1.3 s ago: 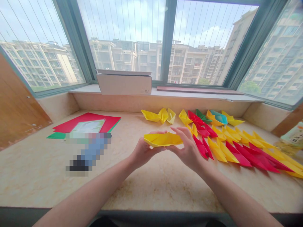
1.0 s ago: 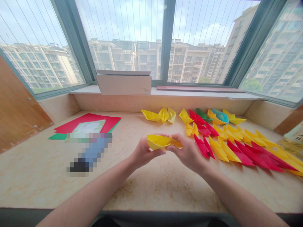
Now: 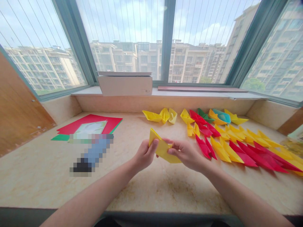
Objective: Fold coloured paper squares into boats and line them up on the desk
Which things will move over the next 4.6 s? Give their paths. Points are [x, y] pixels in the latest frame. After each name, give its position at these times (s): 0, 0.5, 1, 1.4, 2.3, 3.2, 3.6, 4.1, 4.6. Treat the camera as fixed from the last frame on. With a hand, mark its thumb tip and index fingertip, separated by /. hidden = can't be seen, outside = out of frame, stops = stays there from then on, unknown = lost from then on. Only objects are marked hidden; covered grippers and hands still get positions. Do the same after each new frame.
yellow paper boat: [163, 148] [163, 142] [161, 139] [158, 138] [158, 139] [161, 149] [163, 152] [166, 147] [164, 147]
left hand: [158, 141]/[169, 142] [162, 140]/[169, 135] [165, 146]/[174, 140] [163, 141]/[171, 140] [159, 137]/[166, 137] [166, 139]/[172, 144] [172, 151]/[175, 146] [168, 144]/[172, 141] [167, 142]/[171, 133]
right hand: [167, 151]/[165, 155] [168, 146]/[163, 151] [169, 149]/[161, 161] [165, 150]/[157, 160] [165, 148]/[165, 158] [166, 145]/[160, 140] [168, 146]/[162, 137] [171, 142]/[165, 136] [170, 146]/[169, 132]

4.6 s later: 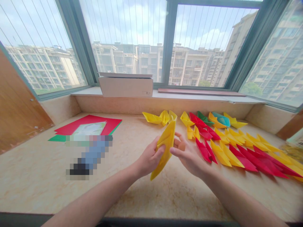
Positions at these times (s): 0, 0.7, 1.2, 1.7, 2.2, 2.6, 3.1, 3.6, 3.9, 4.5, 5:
yellow paper boat: [164, 149] [167, 152] [166, 153] [166, 153] [165, 157] [167, 161] [168, 159] [172, 162] [168, 154] [163, 141] [140, 141]
left hand: [168, 145]/[171, 135] [169, 147]/[172, 135] [170, 150]/[172, 137] [173, 156]/[172, 141] [160, 138]/[176, 149] [164, 140]/[176, 152] [168, 141]/[175, 151] [170, 144]/[175, 148] [166, 140]/[174, 143] [166, 147]/[164, 130] [141, 128]/[141, 126]
right hand: [171, 149]/[170, 134] [175, 148]/[166, 143] [174, 151]/[168, 151] [173, 157]/[163, 156] [173, 149]/[172, 159] [172, 152]/[174, 161] [173, 146]/[174, 158] [174, 145]/[174, 155] [174, 139]/[174, 150] [177, 136]/[173, 133] [174, 141]/[172, 142]

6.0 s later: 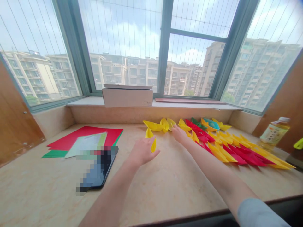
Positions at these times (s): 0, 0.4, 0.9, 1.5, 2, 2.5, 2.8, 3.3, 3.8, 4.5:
yellow paper boat: [151, 140] [147, 140] [147, 138] [149, 137] [150, 136] [152, 135] [155, 133] [164, 127] [167, 120] [167, 122]
yellow paper boat: [153, 126] [153, 126] [153, 126] [153, 126] [157, 125] [157, 125] [157, 124] [157, 124] [157, 124] [161, 121]
left hand: [159, 150]/[156, 139] [159, 154]/[155, 146] [153, 153]/[152, 149] [152, 150]/[150, 150] [151, 148]/[151, 149] [151, 147]/[150, 147] [149, 144]/[148, 144] [153, 135]/[150, 136] [158, 127]/[154, 128] [170, 126]/[163, 124]
right hand: [173, 132]/[172, 132] [176, 130]/[177, 127] [173, 127]/[172, 125] [159, 132]/[158, 130] [161, 130]/[162, 130] [162, 133]/[161, 130] [170, 149]/[166, 146] [172, 145]/[170, 147] [171, 145]/[170, 148] [174, 143]/[173, 146]

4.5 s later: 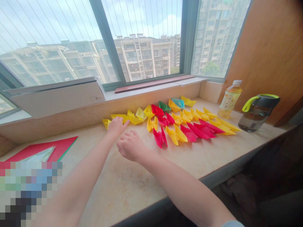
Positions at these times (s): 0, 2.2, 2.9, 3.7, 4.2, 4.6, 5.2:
yellow paper boat: [133, 118] hidden [125, 116] stops
pale yellow paper boat: [141, 114] [141, 114] [141, 114] [136, 114] [138, 113] [136, 110] [134, 112]
right hand: [119, 145]/[122, 148] [120, 147]/[123, 148] [123, 144]/[124, 145] [125, 145]/[125, 146] [126, 145]/[126, 146] [124, 144]/[120, 139] [125, 142]/[123, 139]

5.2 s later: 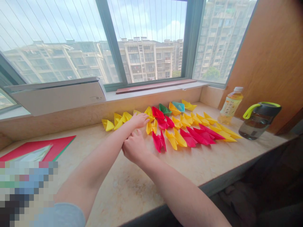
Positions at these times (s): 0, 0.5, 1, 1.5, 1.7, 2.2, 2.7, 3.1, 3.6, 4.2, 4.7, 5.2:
yellow paper boat: [108, 125] [108, 125] [108, 125] [108, 125] [108, 125] [108, 125] [108, 125] [108, 125] [97, 127] [93, 127] [82, 132] [86, 130]
left hand: [149, 120]/[150, 118] [149, 120]/[150, 118] [150, 120]/[147, 118] [150, 119]/[146, 119] [149, 119]/[145, 119] [149, 120]/[144, 120] [146, 119]/[142, 117] [109, 130]/[110, 127] [107, 132]/[106, 129] [99, 132]/[103, 128] [101, 134]/[102, 131] [97, 135]/[97, 134]
right hand: [124, 144]/[121, 141] [124, 145]/[122, 143] [126, 146]/[124, 143] [126, 146]/[123, 143] [126, 145]/[123, 142] [126, 146]/[122, 142] [125, 146]/[124, 146] [124, 146]/[126, 150] [128, 142]/[130, 146] [128, 141]/[129, 145] [129, 142]/[131, 147] [130, 143]/[130, 147]

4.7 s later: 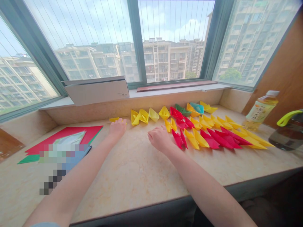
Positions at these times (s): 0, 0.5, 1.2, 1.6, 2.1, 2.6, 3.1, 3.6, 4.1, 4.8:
yellow paper boat: [116, 120] [118, 119] [120, 118] [123, 117] [123, 117] [116, 121] [116, 121] [116, 121] [116, 121] [114, 122]
left hand: [125, 125]/[125, 123] [121, 125]/[121, 125] [122, 124]/[124, 121] [122, 124]/[125, 122] [122, 124]/[124, 121] [131, 126]/[131, 120] [134, 125]/[133, 126] [129, 124]/[131, 124] [134, 124]/[134, 122] [127, 126]/[124, 124]

